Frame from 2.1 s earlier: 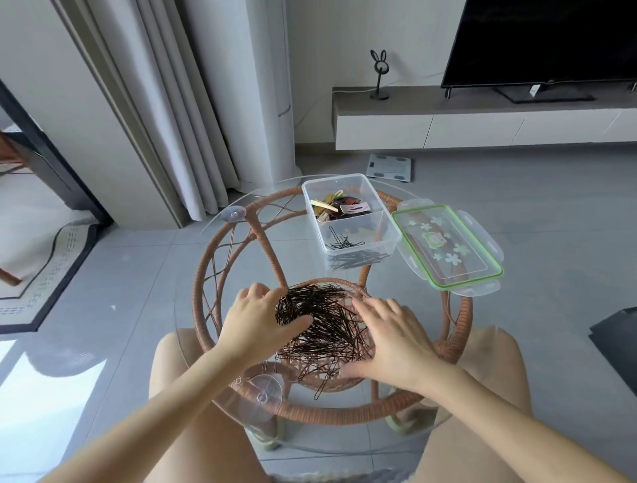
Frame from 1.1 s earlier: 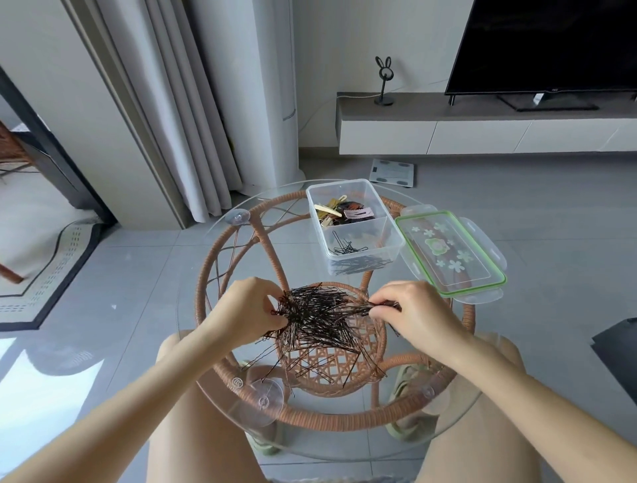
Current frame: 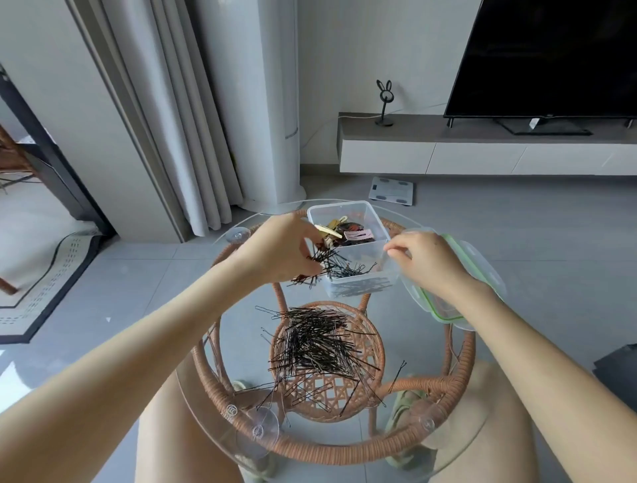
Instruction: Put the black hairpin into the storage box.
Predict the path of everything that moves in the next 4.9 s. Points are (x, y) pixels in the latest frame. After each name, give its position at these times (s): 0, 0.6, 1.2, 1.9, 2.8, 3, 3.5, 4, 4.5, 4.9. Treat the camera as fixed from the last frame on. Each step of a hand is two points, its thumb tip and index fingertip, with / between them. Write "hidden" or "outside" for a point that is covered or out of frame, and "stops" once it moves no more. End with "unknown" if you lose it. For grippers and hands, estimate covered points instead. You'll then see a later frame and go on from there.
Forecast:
pile of black hairpins: (315, 342) (315, 342) (330, 346) (312, 344) (315, 349) (317, 347) (321, 343) (308, 341) stops
left hand: (321, 264)/(325, 239) (348, 253)/(350, 243) (320, 317)/(322, 306) (326, 407)/(297, 350) (283, 432)/(318, 366) (310, 398)/(324, 335) (278, 373)/(283, 371) (295, 328)/(300, 323) (289, 264)/(294, 257) (370, 221)/(373, 220)
right hand: (394, 246)/(386, 251) (408, 308)/(407, 315) (338, 386)/(346, 359) (313, 385)/(318, 322) (344, 402)/(354, 325) (334, 374)/(345, 336) (347, 358)/(343, 350) (395, 336)/(387, 327) (364, 258)/(357, 257) (425, 241)/(414, 244)

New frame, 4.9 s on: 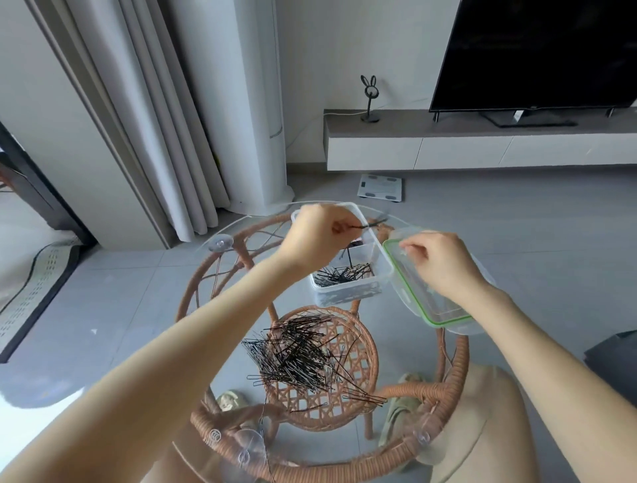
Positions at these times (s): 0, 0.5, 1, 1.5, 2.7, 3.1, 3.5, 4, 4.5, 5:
pile of black hairpins: (294, 355) (294, 355) (305, 354) (302, 382) (308, 361) (304, 363) (304, 363) (304, 363) (304, 363) (324, 363)
left hand: (354, 226)/(358, 225) (319, 264)/(325, 255) (293, 315)/(295, 297) (294, 341)/(309, 341) (282, 363)/(286, 344) (283, 342)/(286, 324) (306, 269)/(308, 256) (353, 273)/(359, 265) outside/(308, 367) (349, 392)/(335, 320)
right hand: (413, 245)/(402, 248) (391, 309)/(385, 301) (299, 359)/(324, 305) (320, 388)/(316, 344) (342, 357)/(340, 349) (361, 312)/(353, 308) (336, 266)/(332, 267) (391, 270)/(380, 269) (354, 431)/(370, 326) (330, 378)/(324, 325)

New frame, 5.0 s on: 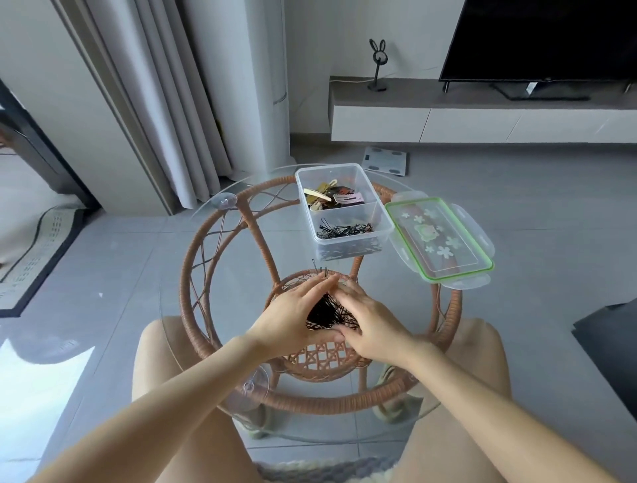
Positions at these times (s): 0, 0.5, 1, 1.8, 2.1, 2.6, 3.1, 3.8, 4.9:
pile of black hairpins: (324, 311) (319, 314) (317, 310) (321, 312) (321, 312) (321, 312) (321, 312) (327, 334) (316, 318)
left hand: (347, 334)/(336, 271) (316, 338)/(304, 286) (300, 308)/(298, 306) (286, 276)/(290, 271) (286, 258)/(289, 255) (331, 212)/(338, 211) (304, 218)/(331, 213) (311, 309)/(322, 301) (290, 322)/(291, 312)
right hand: (329, 324)/(325, 276) (323, 347)/(344, 282) (333, 315)/(351, 318) (370, 241)/(367, 237) (353, 210)/(351, 207) (365, 213)/(359, 212) (354, 270)/(347, 262) (351, 335)/(340, 303) (332, 317)/(332, 309)

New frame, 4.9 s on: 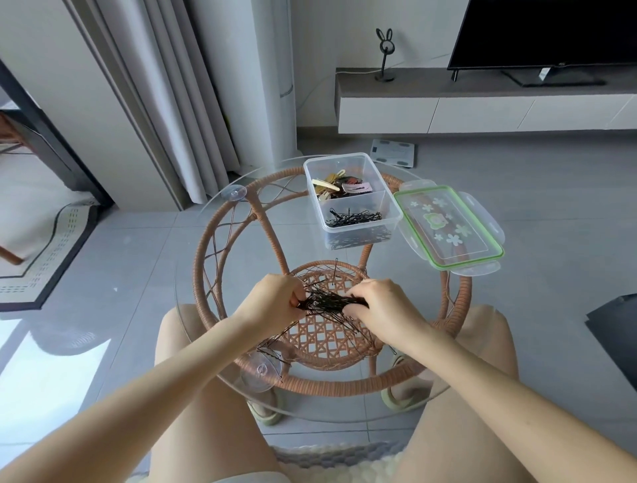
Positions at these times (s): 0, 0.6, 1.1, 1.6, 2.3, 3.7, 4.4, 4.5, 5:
pile of black hairpins: (326, 304) (326, 306) (326, 306) (326, 306) (313, 301) (331, 310) (327, 314) (327, 314) (326, 303)
left hand: (301, 308)/(302, 298) (297, 268)/(299, 261) (325, 192)/(325, 185) (360, 208)/(362, 207) (301, 293)/(297, 271) (345, 366)/(297, 329) (321, 334)/(307, 274) (316, 332)/(315, 278) (311, 299)/(312, 285)
right hand: (342, 303)/(342, 295) (375, 218)/(372, 218) (353, 205)/(357, 206) (410, 212)/(411, 222) (318, 285)/(311, 262) (364, 296)/(341, 257) (337, 337)/(348, 274) (328, 345)/(348, 285) (341, 296)/(342, 299)

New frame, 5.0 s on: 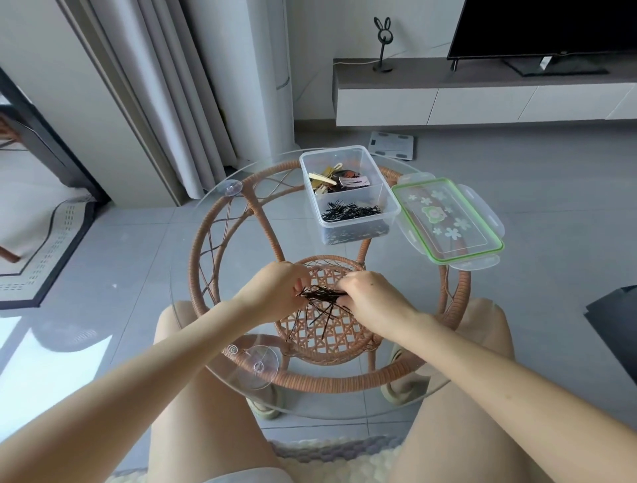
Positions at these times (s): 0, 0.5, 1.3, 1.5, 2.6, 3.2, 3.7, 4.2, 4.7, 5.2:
pile of black hairpins: (323, 299) (339, 304) (339, 304) (346, 309) (331, 296) (331, 296) (331, 296) hidden hidden hidden
left hand: (308, 296)/(310, 281) (341, 321)/(313, 287) (318, 299)/(321, 285) (314, 289)/(315, 274) (358, 184)/(353, 184) (296, 199)/(310, 192) (312, 308)/(294, 269) (278, 311)/(285, 311) (281, 313)/(288, 311) (328, 202)/(323, 199)
right hand: (339, 292)/(340, 294) (376, 225)/(370, 223) (366, 311)/(408, 307) (339, 323)/(370, 296) (391, 243)/(396, 249) (365, 195)/(355, 201) (342, 320)/(339, 262) (356, 282)/(341, 279) (377, 195)/(382, 203) (382, 205)/(380, 216)

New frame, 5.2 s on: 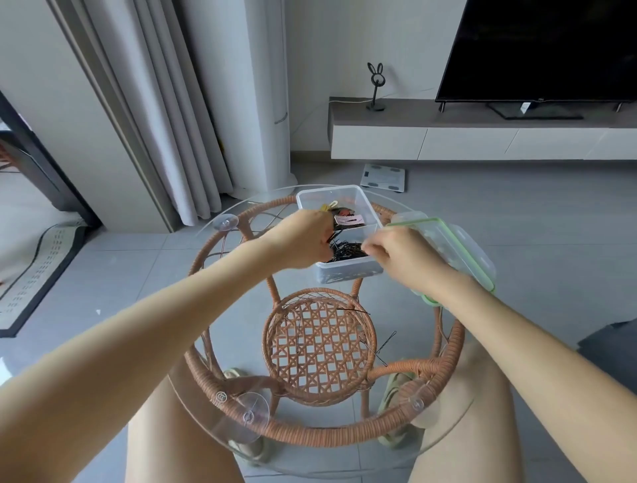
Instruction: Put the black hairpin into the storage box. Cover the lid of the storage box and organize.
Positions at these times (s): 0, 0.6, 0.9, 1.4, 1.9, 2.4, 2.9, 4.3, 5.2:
clear plastic storage box: (342, 232) (342, 232) (342, 232) (342, 232) (342, 232) (339, 232) (331, 255) (334, 311) (333, 312)
green-rimmed lid with flowers: (445, 254) (445, 254) (445, 254) (445, 254) (445, 254) (445, 254) (440, 256) (337, 292) (334, 297)
left hand: (323, 244)/(318, 240) (302, 281)/(314, 278) (310, 334)/(320, 328) (280, 352)/(292, 342) (324, 222)/(332, 229) (318, 250)/(302, 251) (274, 261)/(282, 255) (268, 267)/(268, 261) (264, 268)/(263, 268)
right hand: (376, 246)/(374, 257) (380, 339)/(385, 342) (366, 341)/(373, 341) (360, 300)/(363, 296) (361, 310)/(359, 305) (366, 236)/(368, 243) (401, 294)/(427, 278) (389, 243)/(386, 263) (393, 257)/(396, 241)

